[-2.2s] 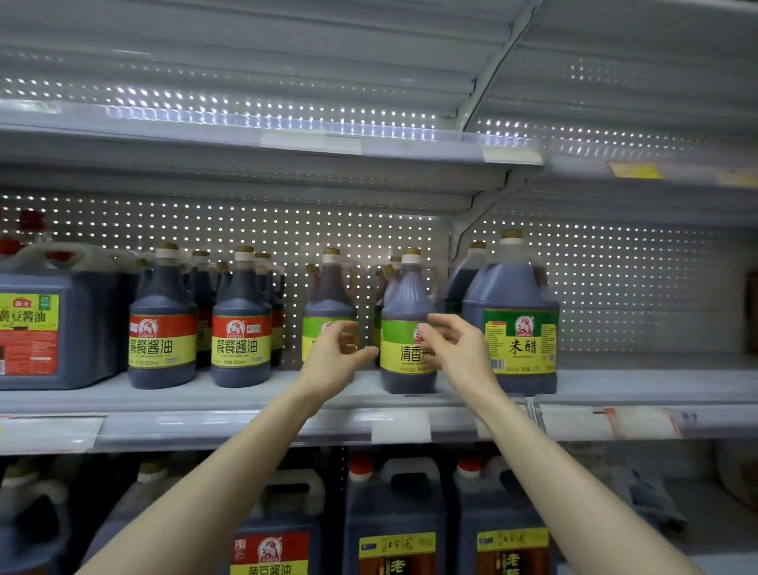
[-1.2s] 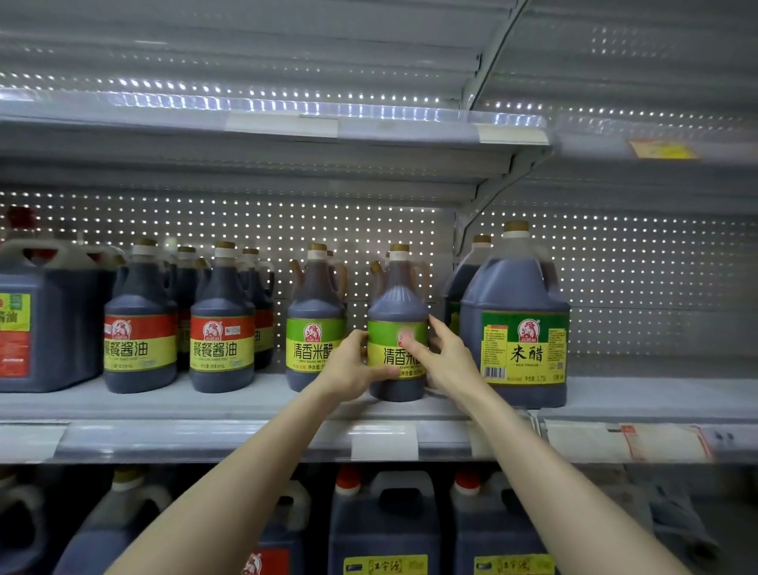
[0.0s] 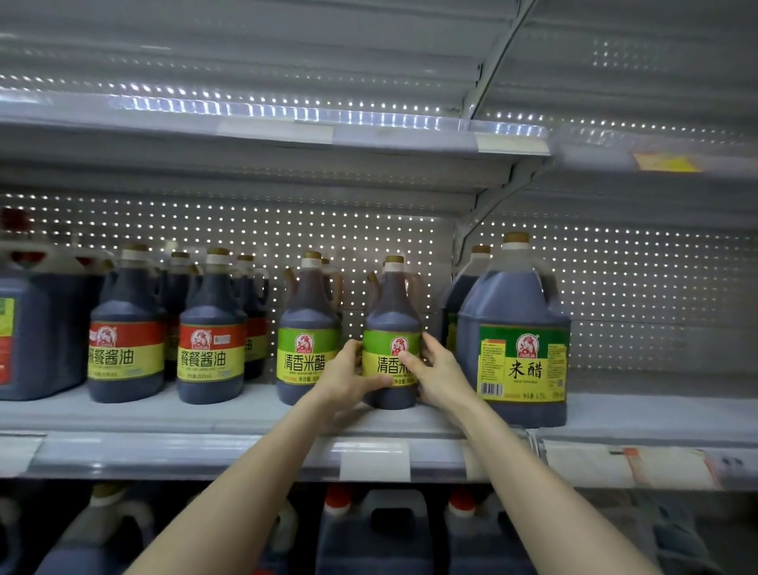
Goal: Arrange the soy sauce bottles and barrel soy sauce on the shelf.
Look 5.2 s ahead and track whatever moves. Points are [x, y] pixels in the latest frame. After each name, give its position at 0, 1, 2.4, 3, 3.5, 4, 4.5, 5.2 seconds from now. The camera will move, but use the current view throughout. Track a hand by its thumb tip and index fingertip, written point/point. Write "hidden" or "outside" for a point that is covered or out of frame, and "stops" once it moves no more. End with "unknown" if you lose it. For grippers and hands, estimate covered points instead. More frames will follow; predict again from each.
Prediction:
left hand: [392, 378]/[371, 350] [391, 373]/[371, 346] [387, 373]/[367, 342] [430, 372]/[412, 345] [495, 396]/[459, 356] [515, 382]/[459, 329] [504, 388]/[474, 337] [495, 377]/[471, 334]
right hand: [395, 352]/[401, 332] [396, 348]/[407, 329] [398, 347]/[417, 322] [478, 346]/[485, 329] [569, 380]/[582, 364] [553, 356]/[572, 317] [534, 360]/[533, 328] [524, 353]/[524, 322]

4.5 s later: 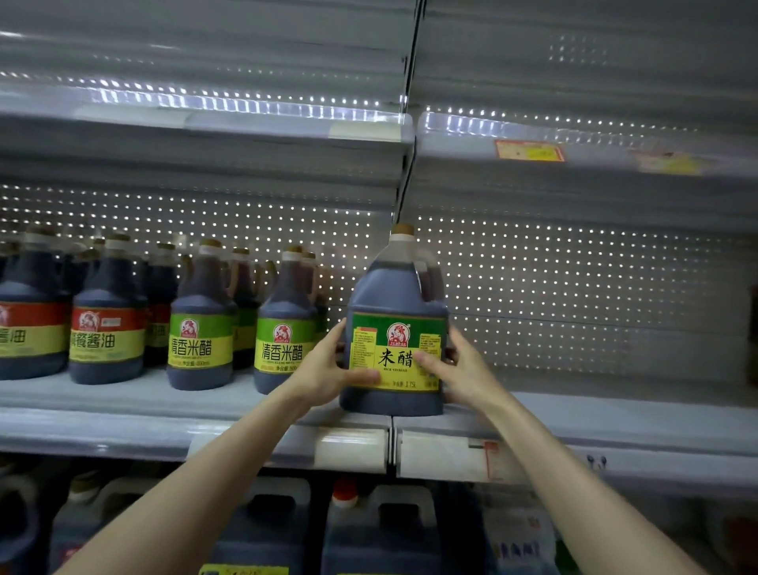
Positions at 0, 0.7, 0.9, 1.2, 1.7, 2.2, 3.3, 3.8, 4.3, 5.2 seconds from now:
left hand: [377, 378]/[363, 328] [378, 368]/[366, 326] [377, 368]/[368, 329] [378, 366]/[369, 330] [378, 367]/[370, 331] [376, 367]/[368, 333] [377, 367]/[370, 332] [378, 366]/[371, 327] [375, 368]/[370, 335] [351, 346]/[330, 309]
right hand: [412, 351]/[424, 321] [409, 345]/[421, 315] [409, 345]/[420, 318] [409, 344]/[420, 323] [408, 342]/[416, 326] [409, 343]/[417, 330] [409, 344]/[414, 331] [408, 343]/[414, 331] [409, 344]/[414, 332] [404, 326]/[424, 301]

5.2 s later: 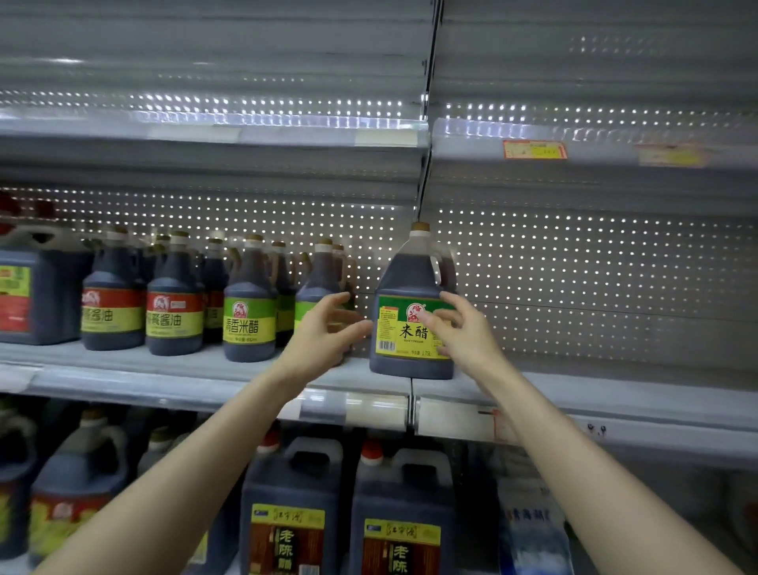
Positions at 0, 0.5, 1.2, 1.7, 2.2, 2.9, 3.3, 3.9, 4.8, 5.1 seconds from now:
left hand: [370, 323]/[353, 293] [145, 327]/[130, 285] unknown
right hand: [417, 307]/[435, 286] [225, 301]/[239, 282] outside unknown

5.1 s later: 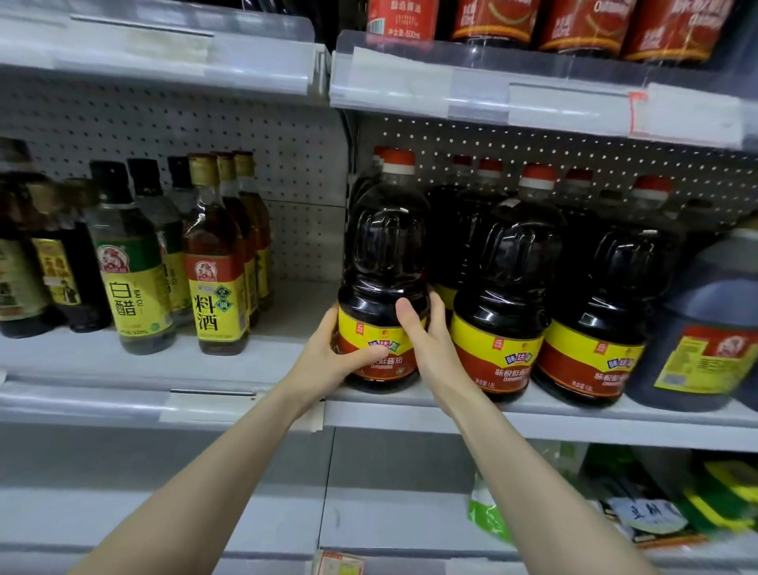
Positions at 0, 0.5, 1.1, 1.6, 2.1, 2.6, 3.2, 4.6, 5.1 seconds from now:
left hand: [387, 352]/[367, 306] [386, 361]/[366, 306] [387, 360]/[363, 312] [387, 361]/[362, 315] [385, 361]/[361, 314] [386, 360]/[360, 315] [386, 358]/[360, 316] [381, 359]/[359, 320] [425, 355]/[404, 338]
right hand: [398, 298]/[418, 277] [401, 312]/[410, 292] [405, 318]/[409, 294] [405, 318]/[408, 295] [405, 320]/[406, 297] [406, 319]/[404, 296] [408, 320]/[407, 298] [404, 321]/[405, 302] [491, 346]/[492, 329]

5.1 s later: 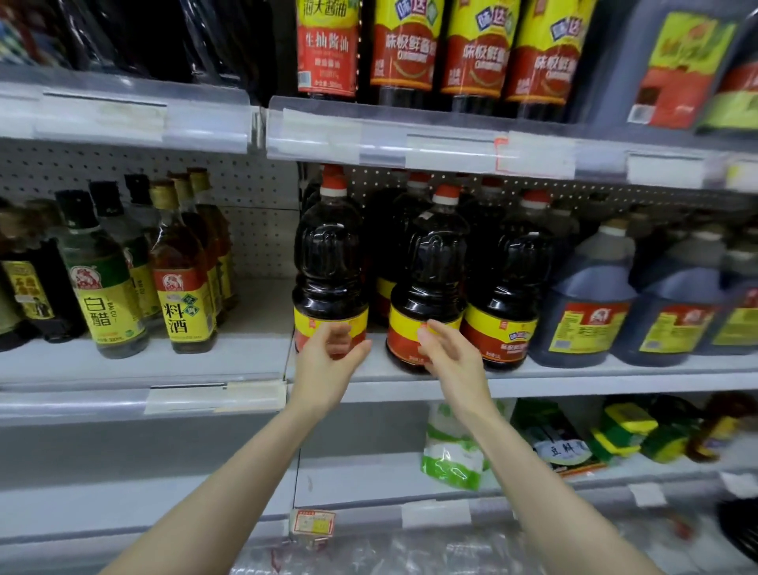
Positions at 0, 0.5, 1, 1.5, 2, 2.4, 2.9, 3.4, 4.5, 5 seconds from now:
left hand: [369, 341]/[352, 328] [441, 347]/[405, 309] [439, 346]/[403, 309] [428, 348]/[401, 311] [424, 348]/[404, 307] [424, 349]/[402, 309] [424, 348]/[405, 306] [421, 348]/[405, 307] [490, 339]/[461, 316] [527, 340]/[481, 312]
right hand: [417, 330]/[421, 316] [457, 322]/[458, 300] [455, 312]/[443, 297] [448, 315]/[445, 298] [446, 319]/[445, 295] [445, 320]/[444, 294] [445, 320]/[444, 297] [444, 320]/[443, 296] [541, 324]/[540, 312] [555, 328]/[552, 305]

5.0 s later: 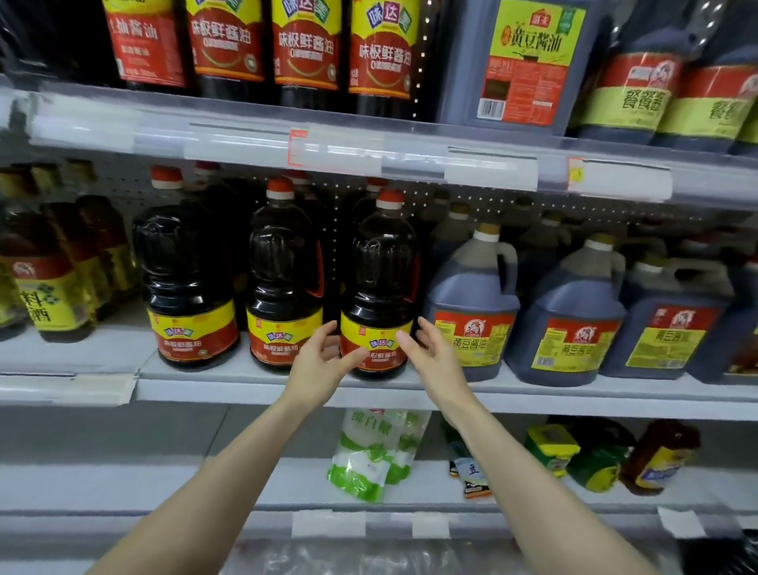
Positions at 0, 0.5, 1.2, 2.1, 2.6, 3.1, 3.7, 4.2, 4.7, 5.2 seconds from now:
left hand: [367, 348]/[337, 317] [375, 354]/[356, 315] [369, 348]/[348, 308] [363, 351]/[347, 313] [363, 351]/[347, 310] [363, 350]/[348, 309] [362, 349]/[348, 308] [362, 351]/[348, 313] stops
right hand: [399, 337]/[410, 313] [391, 319]/[405, 303] [391, 318]/[405, 303] [386, 326]/[402, 301] stops

